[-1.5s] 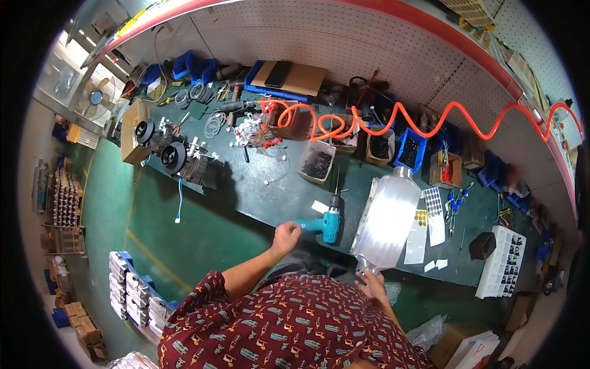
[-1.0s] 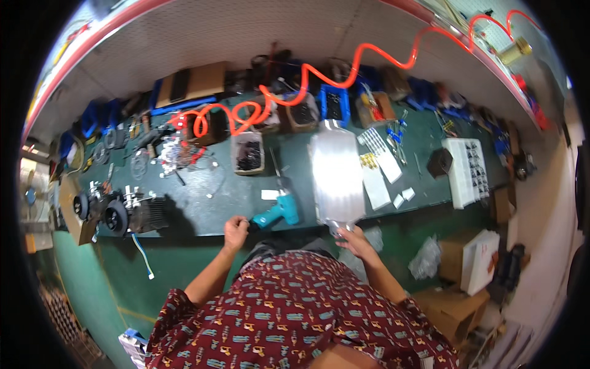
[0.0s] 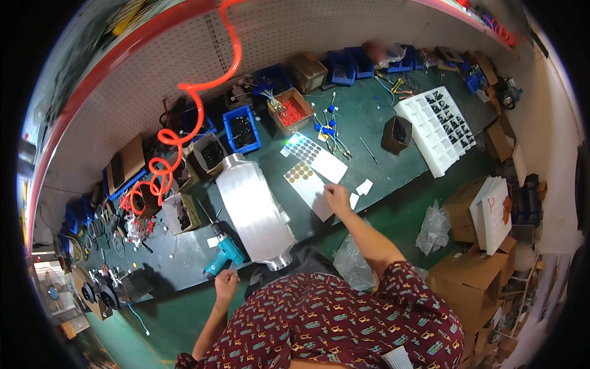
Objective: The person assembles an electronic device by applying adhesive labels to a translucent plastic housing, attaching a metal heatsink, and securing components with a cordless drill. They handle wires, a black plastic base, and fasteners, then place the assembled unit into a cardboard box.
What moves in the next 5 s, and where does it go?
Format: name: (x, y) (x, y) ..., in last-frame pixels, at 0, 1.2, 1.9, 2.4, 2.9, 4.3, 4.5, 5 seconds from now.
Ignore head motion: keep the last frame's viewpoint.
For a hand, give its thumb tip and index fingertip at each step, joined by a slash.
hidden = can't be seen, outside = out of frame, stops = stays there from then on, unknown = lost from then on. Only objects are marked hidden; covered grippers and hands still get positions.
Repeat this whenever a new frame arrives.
gold rectangular label: hidden (332, 132) (279, 201) (284, 245) (279, 261) (282, 259) (281, 259) (277, 255)
left hand: (234, 274)/(236, 274) (231, 300)/(233, 300) (274, 199)/(279, 199) (276, 241)/(277, 239) (272, 257)/(269, 256) (276, 255)/(274, 254) (274, 255)/(274, 253) (272, 252)/(270, 251)
right hand: (325, 191)/(325, 188) (334, 128)/(336, 128) (295, 203)/(292, 206) (282, 230)/(284, 237) (277, 249)/(276, 253) (281, 248)/(278, 252) (281, 246)/(277, 252) (279, 243)/(276, 248)

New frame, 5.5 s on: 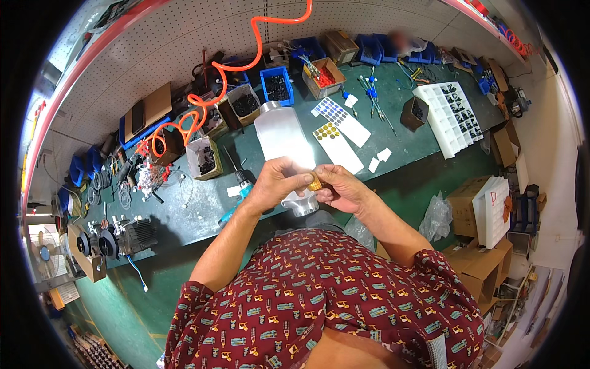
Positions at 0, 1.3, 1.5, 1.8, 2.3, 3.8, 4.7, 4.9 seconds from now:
gold rectangular label: (314, 182) (317, 183) (315, 184) (317, 187) (300, 171) (276, 120) stops
left hand: (310, 178)/(311, 176) (311, 181)/(309, 177) (309, 178)/(307, 176) (310, 183)/(311, 178) (304, 173)/(300, 170) (267, 131)/(264, 139) stops
right hand: (318, 168)/(315, 177) (316, 173)/(318, 163) (317, 173)/(317, 163) (318, 177)/(315, 165) (342, 184)/(345, 175) (287, 123)/(291, 120) (286, 121)/(293, 113) (286, 121)/(294, 111)

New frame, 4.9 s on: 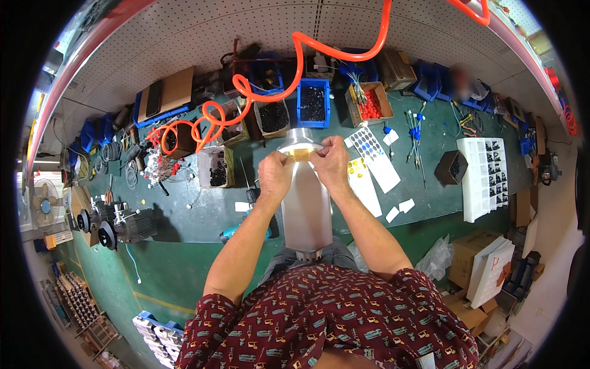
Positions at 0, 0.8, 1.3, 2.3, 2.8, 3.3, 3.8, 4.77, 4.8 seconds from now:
sheet of large round holographic stickers: (363, 186) (363, 186) (355, 190) (365, 222) (368, 229) (359, 194) stops
large round holographic sticker: hidden hidden hidden hidden (387, 219) (406, 209) (382, 198) (367, 213) (367, 214)
left hand: (290, 159)/(284, 164) (281, 189)/(274, 198) (309, 234)/(304, 235) (372, 211)/(371, 203) (367, 215)/(371, 212) (384, 212)/(386, 194) (379, 201)/(380, 201) (312, 248)/(298, 242) (312, 247)/(299, 241)
right hand: (313, 153)/(325, 144) (361, 200)/(369, 198) (360, 205)/(369, 199) (380, 222)/(384, 211) (391, 219)/(385, 218) (406, 207)/(404, 210) (396, 200)/(392, 189) (368, 212)/(369, 204) (368, 213)/(369, 205)

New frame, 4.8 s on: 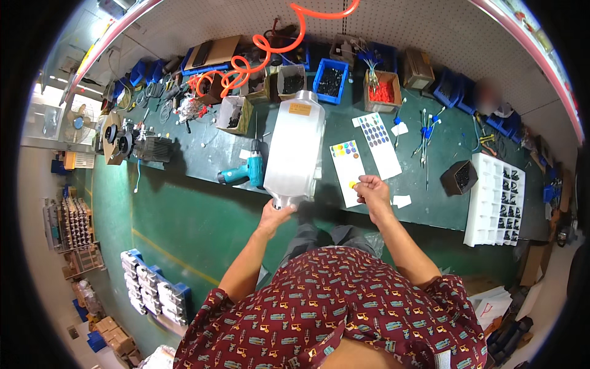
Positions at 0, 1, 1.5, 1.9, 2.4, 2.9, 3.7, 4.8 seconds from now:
sheet of small round holographic stickers: (379, 145) (379, 145) (379, 145) (379, 145) (379, 145) (379, 145) (376, 141) (367, 139)
large round holographic sticker: (353, 184) (295, 161) stops
left hand: (294, 206)/(287, 200) (276, 198)/(303, 200) (276, 199)/(305, 202) (278, 198)/(305, 201) (278, 198)/(306, 201) (272, 198)/(297, 205) (342, 209)/(343, 203) (367, 150)/(366, 144)
right hand: (355, 185)/(359, 180) (305, 161)/(316, 156) (305, 162)/(317, 156) (304, 161)/(318, 156) (301, 161)/(316, 156) (365, 173)/(380, 171) (375, 162)/(396, 155) (393, 155)/(395, 148)

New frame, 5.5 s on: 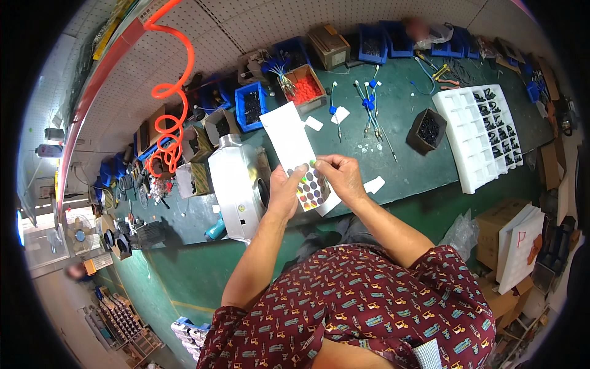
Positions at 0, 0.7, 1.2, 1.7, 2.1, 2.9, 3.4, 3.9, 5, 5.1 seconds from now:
silver housing cover: (237, 189) (237, 189) (237, 189) (237, 189) (237, 189) (237, 189) (237, 189) (242, 191) (255, 187) (252, 190)
sheet of small round holographic stickers: (295, 157) (318, 151) stops
small round holographic sticker: (313, 163) (346, 152) (288, 175) (247, 202) (253, 179) (253, 180) (253, 180) hidden hidden hidden
left hand: (304, 167)/(302, 159) (323, 170)/(323, 160) (274, 182)/(288, 176) (230, 208)/(249, 201) (237, 241)/(243, 248) (253, 247)/(258, 244) (258, 249)/(261, 241) (261, 242)/(273, 234) (281, 238)/(280, 233) (278, 239)/(272, 234)
right hand: (318, 163)/(314, 161) (349, 154)/(348, 157) (296, 177)/(293, 165) (250, 201)/(246, 183) (251, 182)/(258, 165) (252, 184)/(258, 169) (251, 184)/(257, 168) (242, 145)/(247, 132) (238, 131)/(249, 132) (231, 138)/(243, 136)

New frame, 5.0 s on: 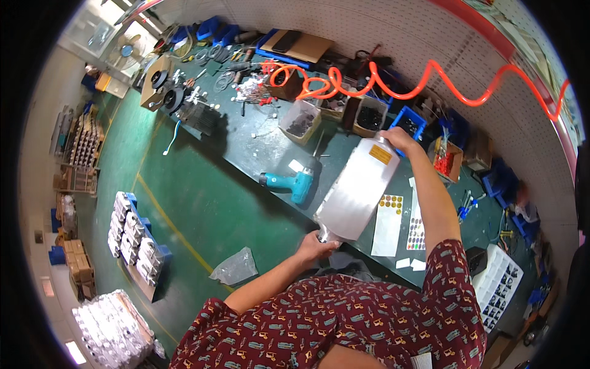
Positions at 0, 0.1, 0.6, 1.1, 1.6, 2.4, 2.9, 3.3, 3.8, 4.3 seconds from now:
silver housing cover: (358, 189) (355, 189) (418, 220) (425, 235) stops
gold rectangular label: (380, 154) (374, 154) (439, 192) (442, 210) hidden hidden hidden (446, 211) stops
finned metal heatsink assembly with black fan: (192, 111) (192, 111) (192, 111) (192, 111) (192, 111) (198, 137) (228, 139) (311, 152) (364, 179) (369, 182)
left hand: (337, 244)/(333, 238) (336, 243)/(327, 233) (310, 241)/(303, 222) (262, 227)/(258, 224) (205, 159)/(212, 164) (197, 140)/(217, 135) (211, 125)/(236, 124) (293, 117)/(307, 116) (376, 175)/(357, 130) (375, 177)/(363, 136)
right hand: (379, 133)/(382, 142) (372, 133)/(377, 140) (443, 167)/(443, 175) (442, 193)/(446, 197) (377, 137)/(379, 139) (197, 148)/(195, 133) (239, 171)/(243, 156) (276, 186)/(262, 190) (324, 200)/(317, 206) (333, 200)/(327, 206)

